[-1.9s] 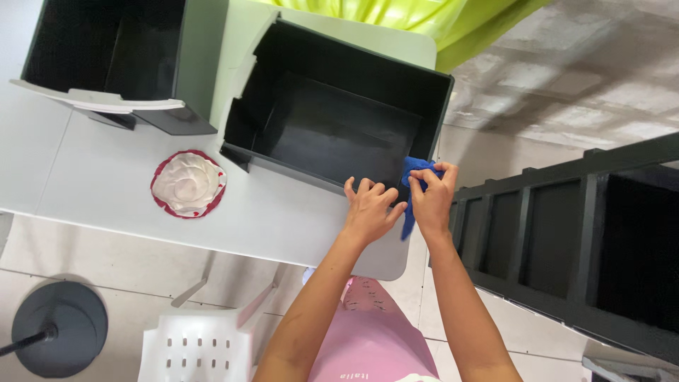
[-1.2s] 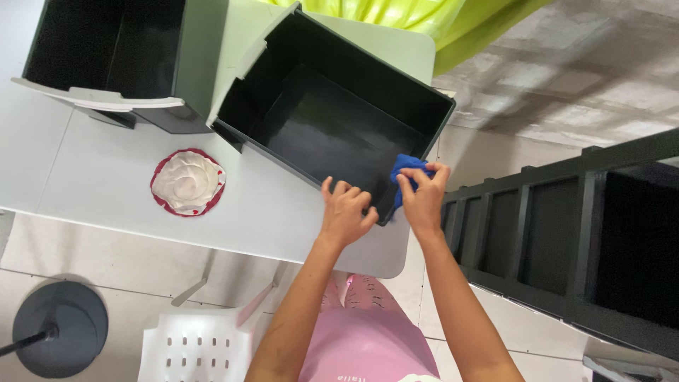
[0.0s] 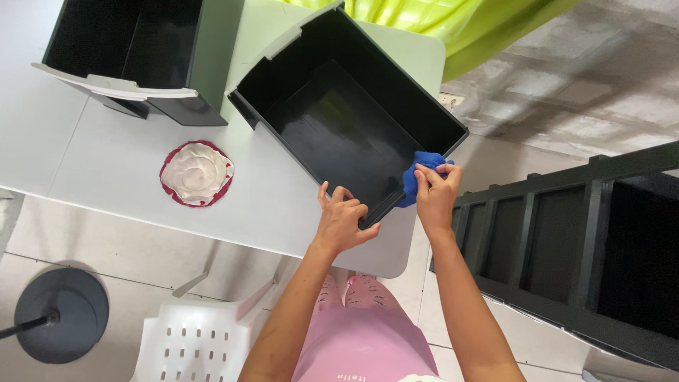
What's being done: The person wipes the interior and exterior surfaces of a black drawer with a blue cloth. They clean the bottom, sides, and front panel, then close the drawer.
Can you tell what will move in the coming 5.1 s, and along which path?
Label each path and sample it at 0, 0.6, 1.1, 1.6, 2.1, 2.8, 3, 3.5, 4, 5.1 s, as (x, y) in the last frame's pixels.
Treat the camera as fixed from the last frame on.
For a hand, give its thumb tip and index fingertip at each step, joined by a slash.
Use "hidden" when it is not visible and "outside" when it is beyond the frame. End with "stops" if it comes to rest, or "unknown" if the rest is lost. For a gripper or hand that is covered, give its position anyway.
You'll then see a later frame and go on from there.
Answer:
blue cloth: (422, 171) (406, 180) (425, 174) (434, 174) (414, 184) (435, 180) (436, 181) (430, 191) (424, 199) (407, 201)
left hand: (376, 227)/(360, 226) (380, 209)/(376, 206) (361, 215)/(365, 216) (357, 218)/(362, 214) (377, 209)/(381, 206) (369, 211)/(368, 210) (367, 214)/(364, 211) (366, 211)/(353, 209) (393, 207)/(381, 206) (405, 217)/(392, 209)
right hand: (416, 172)/(417, 165) (388, 199)/(389, 187) (415, 181)/(416, 171) (423, 177)/(427, 166) (399, 192)/(402, 181) (432, 180)/(436, 171) (439, 180)/(441, 175) (439, 181)/(439, 178) (440, 189)/(438, 189) (415, 202)/(414, 191)

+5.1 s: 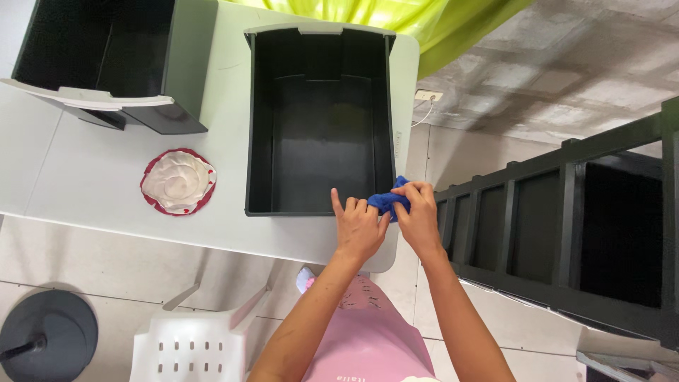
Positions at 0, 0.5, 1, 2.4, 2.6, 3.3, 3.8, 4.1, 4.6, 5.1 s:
black plastic drawer with grey handle: (320, 121) (319, 124) (323, 126) (322, 128) (323, 127) (324, 126) (328, 131) (329, 130) (333, 129) (330, 136)
blue cloth: (389, 199) (376, 185) (376, 183) (364, 193) (365, 193) (353, 208) (362, 190) (357, 192) (355, 199) (383, 173)
left hand: (388, 215)/(376, 209) (386, 223)/(363, 219) (380, 227)/(361, 222) (369, 238)/(355, 241) (365, 238)/(351, 242) (356, 239)/(344, 242) (343, 246)/(332, 244) (346, 239)/(335, 233) (354, 220)/(350, 221) (342, 233)/(338, 235)
right hand: (397, 200)/(395, 190) (380, 182)/(383, 175) (379, 184)/(391, 169) (379, 175)/(380, 174) (379, 178)/(378, 173) (359, 205)/(358, 196) (368, 184)/(367, 178) (362, 191)/(358, 180) (363, 198)/(362, 187) (389, 168)/(388, 160)

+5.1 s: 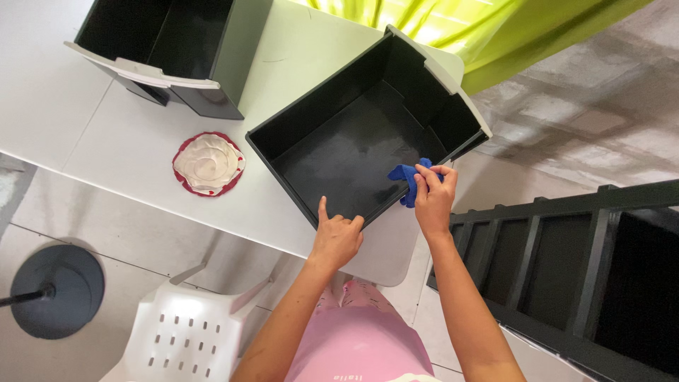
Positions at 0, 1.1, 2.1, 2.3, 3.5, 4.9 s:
blue cloth: (410, 178) (407, 180) (426, 174) (420, 182) (451, 160) (440, 194)
left hand: (358, 231)/(354, 233) (377, 217)/(384, 204) (401, 203)/(407, 182) (400, 202)/(404, 197) (368, 221)/(378, 199) (365, 203)/(349, 205)
right hand: (417, 175)/(417, 167) (413, 180)/(415, 171) (433, 173)/(435, 166) (426, 182)/(429, 174) (461, 162)/(461, 148) (446, 188)/(442, 179)

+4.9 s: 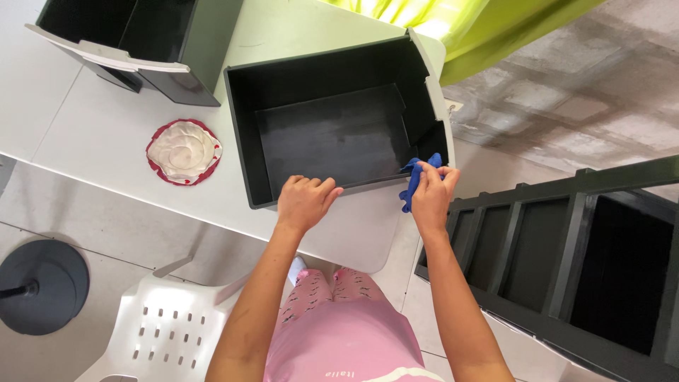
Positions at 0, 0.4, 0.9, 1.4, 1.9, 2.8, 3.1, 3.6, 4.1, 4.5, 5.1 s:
black plastic drawer with grey handle: (336, 121) (332, 117) (328, 111) (331, 110) (331, 110) (328, 104) (325, 105) (326, 115) (324, 109) stops
blue cloth: (417, 178) (400, 189) (374, 206) (364, 222) (402, 208) (402, 183) (396, 180) (408, 160) (399, 170) (404, 169) (424, 144)
left hand: (342, 188)/(326, 191) (319, 181)/(303, 184) (297, 170)/(288, 164) (285, 161)/(285, 145) (311, 160)/(303, 150) (388, 213)/(371, 205) (386, 223)/(363, 212) (367, 229)/(348, 220) (378, 209)/(383, 189) (368, 218)/(379, 196) (357, 217)/(369, 204)
right hand: (422, 172)/(419, 163) (403, 181)/(400, 175) (379, 194)/(376, 185) (372, 198)/(367, 189) (425, 191)/(418, 180) (408, 175)/(409, 169) (409, 167)/(410, 163) (424, 144)/(426, 142) (402, 174)/(406, 167) (413, 166)/(411, 156) (434, 143)/(435, 141)

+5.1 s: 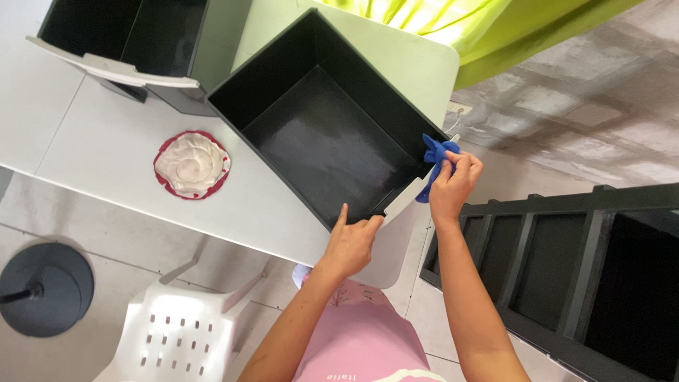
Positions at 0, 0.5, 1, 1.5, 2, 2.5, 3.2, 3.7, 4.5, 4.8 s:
blue cloth: (436, 160) (436, 150) (442, 142) (422, 167) (403, 188) (380, 203) (412, 195) (387, 219) (413, 202) (412, 205)
left hand: (367, 235)/(379, 222) (356, 239)/(370, 221) (349, 236)/(369, 215) (350, 232)/(366, 211) (347, 234)/(364, 211) (358, 224)/(361, 216) stops
right hand: (446, 159)/(447, 156) (454, 148)/(454, 143) (459, 143)/(462, 122) (429, 173)/(435, 154) (400, 202)/(401, 188) (382, 216)/(388, 206) (415, 188)/(444, 175) (383, 209)/(396, 198) (422, 189)/(443, 175) (439, 189)/(426, 182)

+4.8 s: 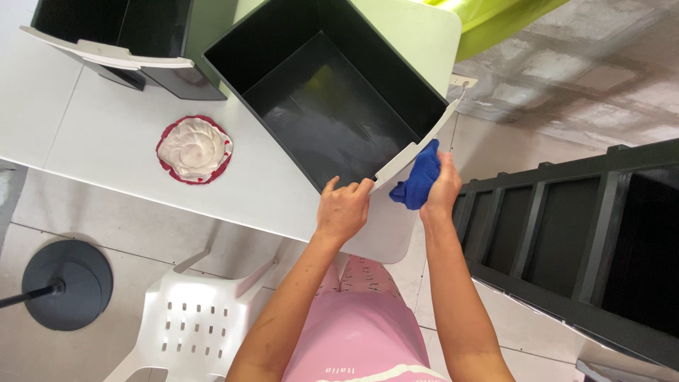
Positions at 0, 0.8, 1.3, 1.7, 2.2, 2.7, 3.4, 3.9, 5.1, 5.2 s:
blue cloth: (419, 177) (413, 175) (409, 176) (383, 197) (375, 208) (375, 206) (392, 191) (411, 176) (383, 200) (383, 201)
right hand: (447, 158)/(434, 152) (423, 154)/(426, 148) (422, 157)/(427, 156) (392, 178)/(400, 175) (380, 189)/(387, 184) (379, 187)/(387, 182) (401, 171)/(410, 166) (424, 155)/(433, 151) (390, 184)/(401, 178) (390, 187)/(400, 180)

